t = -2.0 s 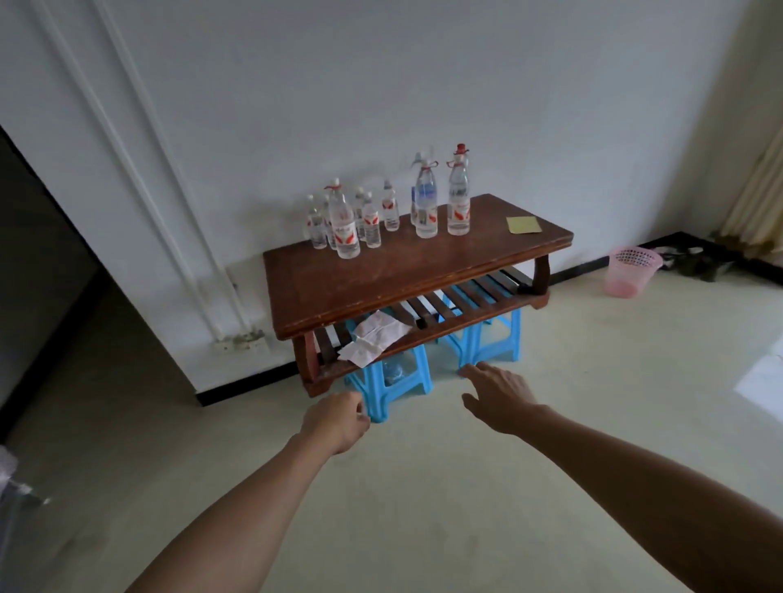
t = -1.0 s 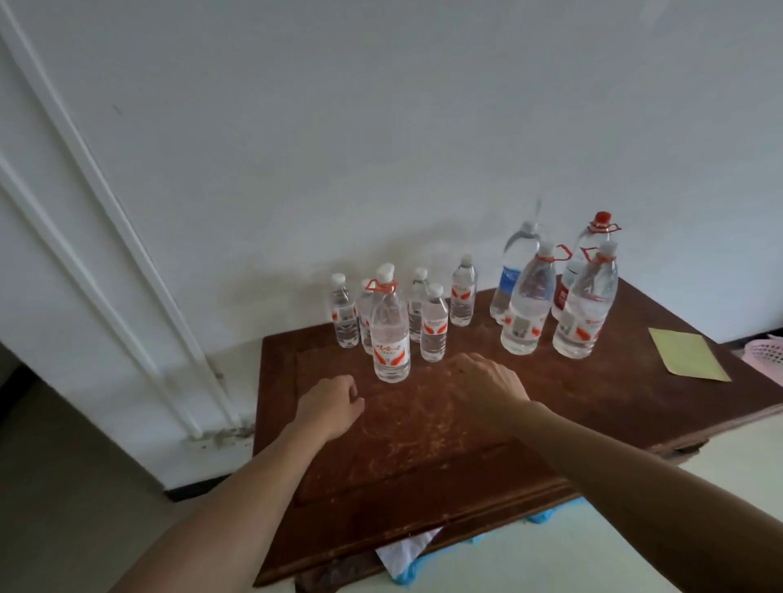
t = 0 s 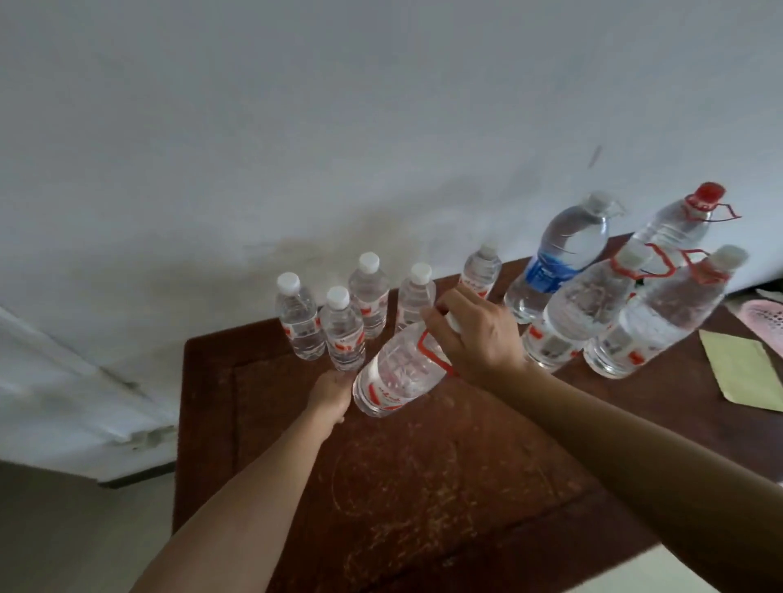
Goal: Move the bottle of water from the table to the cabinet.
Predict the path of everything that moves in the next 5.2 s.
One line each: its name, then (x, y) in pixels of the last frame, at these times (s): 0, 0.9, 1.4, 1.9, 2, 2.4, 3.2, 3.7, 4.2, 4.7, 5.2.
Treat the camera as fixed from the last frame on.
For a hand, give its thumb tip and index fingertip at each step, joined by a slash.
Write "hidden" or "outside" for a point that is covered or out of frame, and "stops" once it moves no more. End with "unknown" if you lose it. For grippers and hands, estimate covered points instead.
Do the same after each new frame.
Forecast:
large water bottle with red handle: (403, 369) (409, 438) outside hidden hidden hidden hidden hidden hidden hidden hidden
left hand: (355, 365)/(357, 381) (343, 440)/(336, 454) outside unknown
right hand: (428, 305)/(444, 318) (493, 394)/(506, 406) outside unknown

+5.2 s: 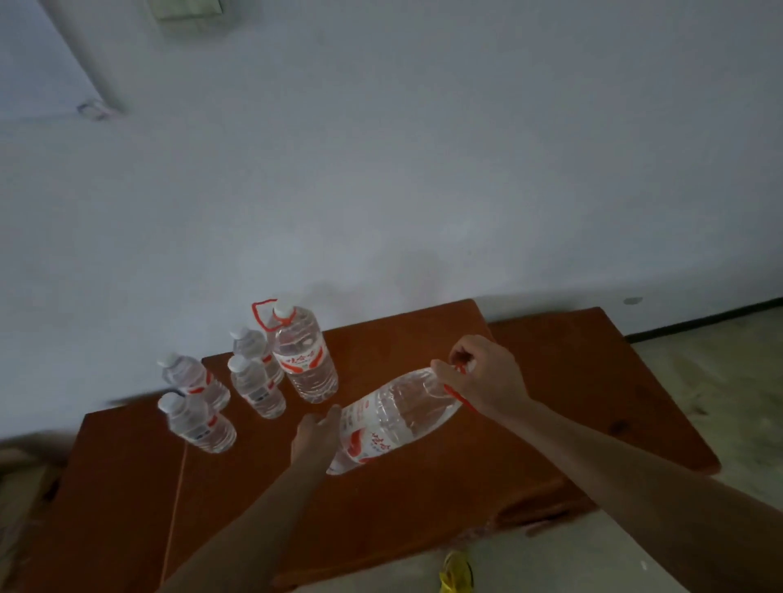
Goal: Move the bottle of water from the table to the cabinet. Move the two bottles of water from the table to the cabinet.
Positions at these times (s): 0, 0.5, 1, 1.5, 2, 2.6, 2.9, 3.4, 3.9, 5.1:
large water bottle with red handle: (391, 417) (414, 337) (404, 332) (361, 335) (371, 352) hidden hidden hidden hidden hidden
left hand: (336, 405)/(328, 418) (372, 341)/(365, 354) (371, 341)/(370, 357) (326, 404)/(324, 411) (260, 442)/(254, 444) outside unknown
right hand: (433, 361)/(452, 363) (435, 295)/(450, 297) (410, 289)/(426, 289) (344, 308)/(362, 299) (306, 330)/(306, 306) outside unknown

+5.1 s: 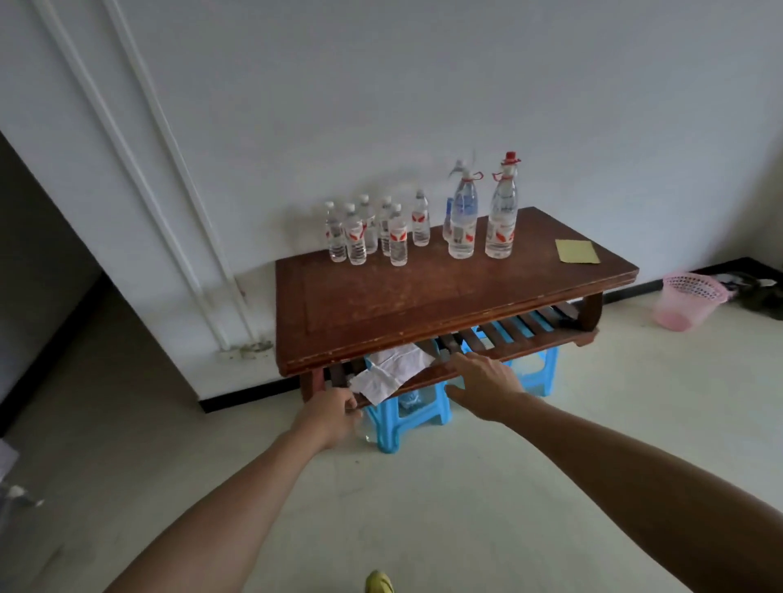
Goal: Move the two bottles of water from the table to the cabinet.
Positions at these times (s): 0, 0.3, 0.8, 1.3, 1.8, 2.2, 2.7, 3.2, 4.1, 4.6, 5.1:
small white-capped water bottle: (355, 237) (355, 237) (355, 237) (356, 236) (355, 241) (334, 271) (221, 375) outside hidden hidden hidden
small white-capped water bottle: (398, 237) (398, 237) (398, 237) (396, 238) (397, 238) (383, 246) (274, 315) (64, 548) hidden hidden hidden
left hand: (361, 413)/(355, 417) (354, 305)/(350, 308) (349, 242)/(347, 244) (357, 206)/(350, 204) (356, 217)/(349, 218) (326, 229)/(320, 237) (197, 326)/(188, 336) outside unknown
right hand: (444, 385)/(445, 366) (419, 291)/(425, 283) (398, 223)/(402, 216) (384, 209)/(391, 209) (387, 213)/(395, 211) (368, 221)/(373, 217) (248, 288)/(255, 288) outside unknown

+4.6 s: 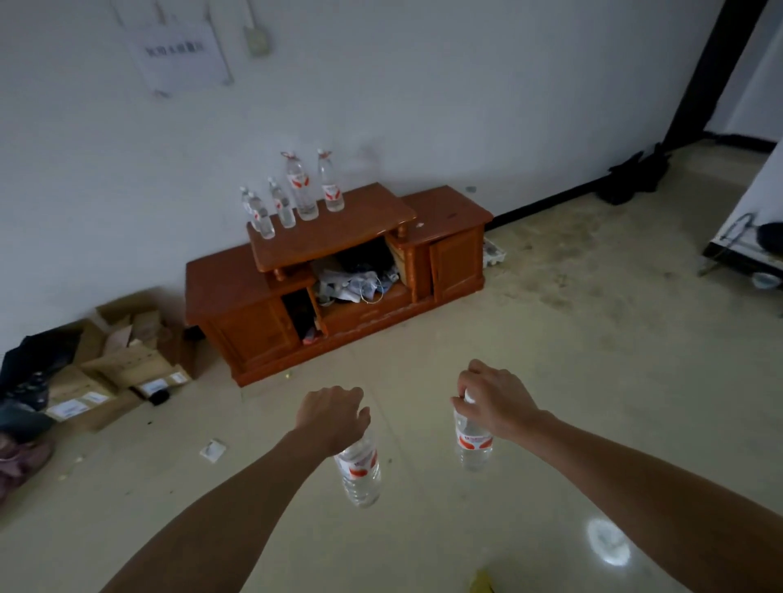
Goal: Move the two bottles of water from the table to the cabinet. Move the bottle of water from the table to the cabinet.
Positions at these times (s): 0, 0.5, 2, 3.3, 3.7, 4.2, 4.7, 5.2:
small white-capped water bottle: (357, 465) (312, 296) (269, 175) (276, 166) hidden hidden hidden hidden
small white-capped water bottle: (473, 434) (389, 271) (292, 175) (295, 159) hidden hidden hidden hidden
left hand: (371, 402)/(353, 400) (316, 272)/(308, 277) (275, 182)/(271, 185) (244, 202)/(241, 207) (206, 269)/(196, 279) (170, 442)/(163, 465) outside unknown
right hand: (453, 397)/(464, 392) (380, 259)/(388, 255) (297, 178)/(299, 178) (259, 179)/(255, 181) (205, 241)/(195, 246) (120, 390)/(103, 405) outside unknown

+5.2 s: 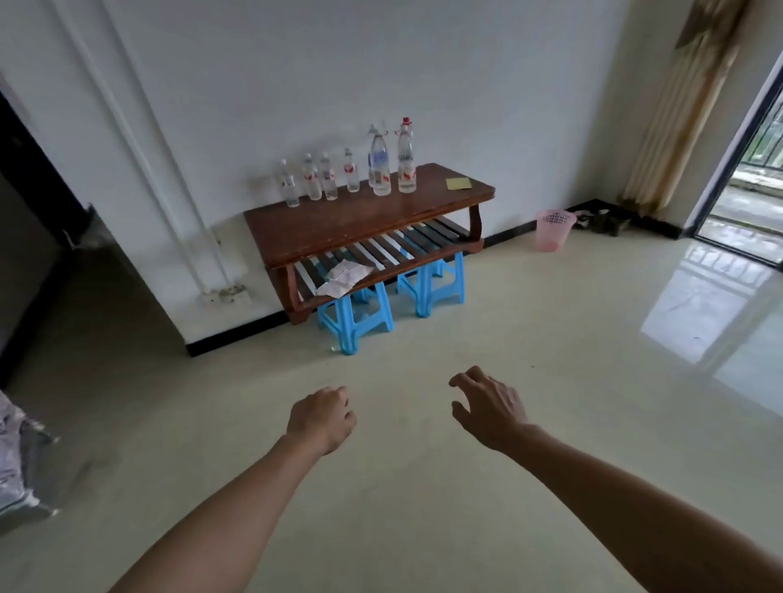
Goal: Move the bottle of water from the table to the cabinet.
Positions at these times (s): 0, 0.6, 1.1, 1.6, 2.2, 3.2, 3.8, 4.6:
large water bottle with red handle: (406, 165) (406, 165) (406, 165) (406, 165) (406, 164) (429, 184) (401, 195) (396, 306)
left hand: (350, 409)/(344, 406) (373, 257)/(367, 259) (378, 210)/(374, 211) (390, 174)/(386, 177) (394, 174)/(391, 177) (409, 172)/(406, 184) (391, 181)/(387, 193) (430, 286)/(439, 308)
right hand: (452, 403)/(450, 380) (429, 248)/(428, 239) (416, 194)/(415, 189) (417, 144)/(418, 141) (398, 127)/(400, 131) (438, 135)/(443, 140) (413, 140)/(409, 148) (393, 224)/(374, 230)

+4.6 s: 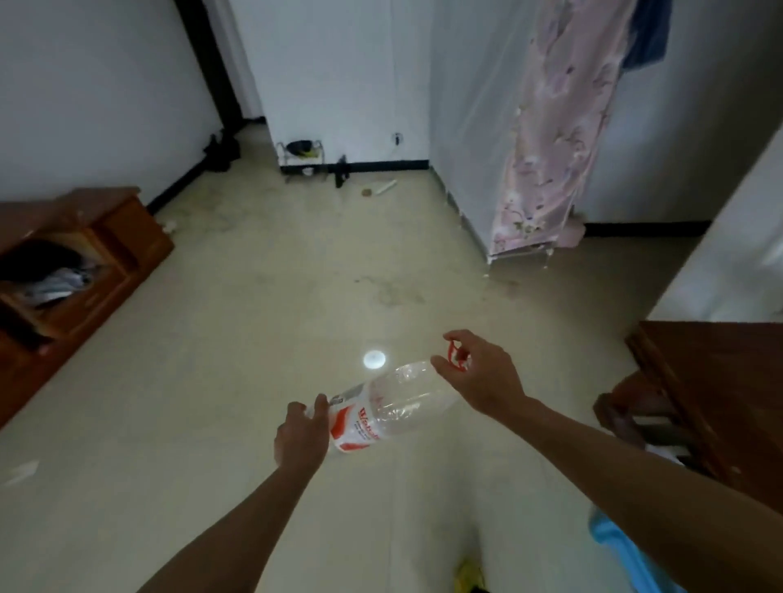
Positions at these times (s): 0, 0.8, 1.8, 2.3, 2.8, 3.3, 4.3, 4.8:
large water bottle with red handle: (390, 406) (143, 329) (4, 233) outside outside outside outside outside
left hand: (319, 396)/(305, 411) (82, 349)/(78, 373) outside outside outside outside outside outside
right hand: (432, 359)/(444, 339) (143, 265)/(149, 261) (5, 190)/(8, 189) outside outside outside outside outside

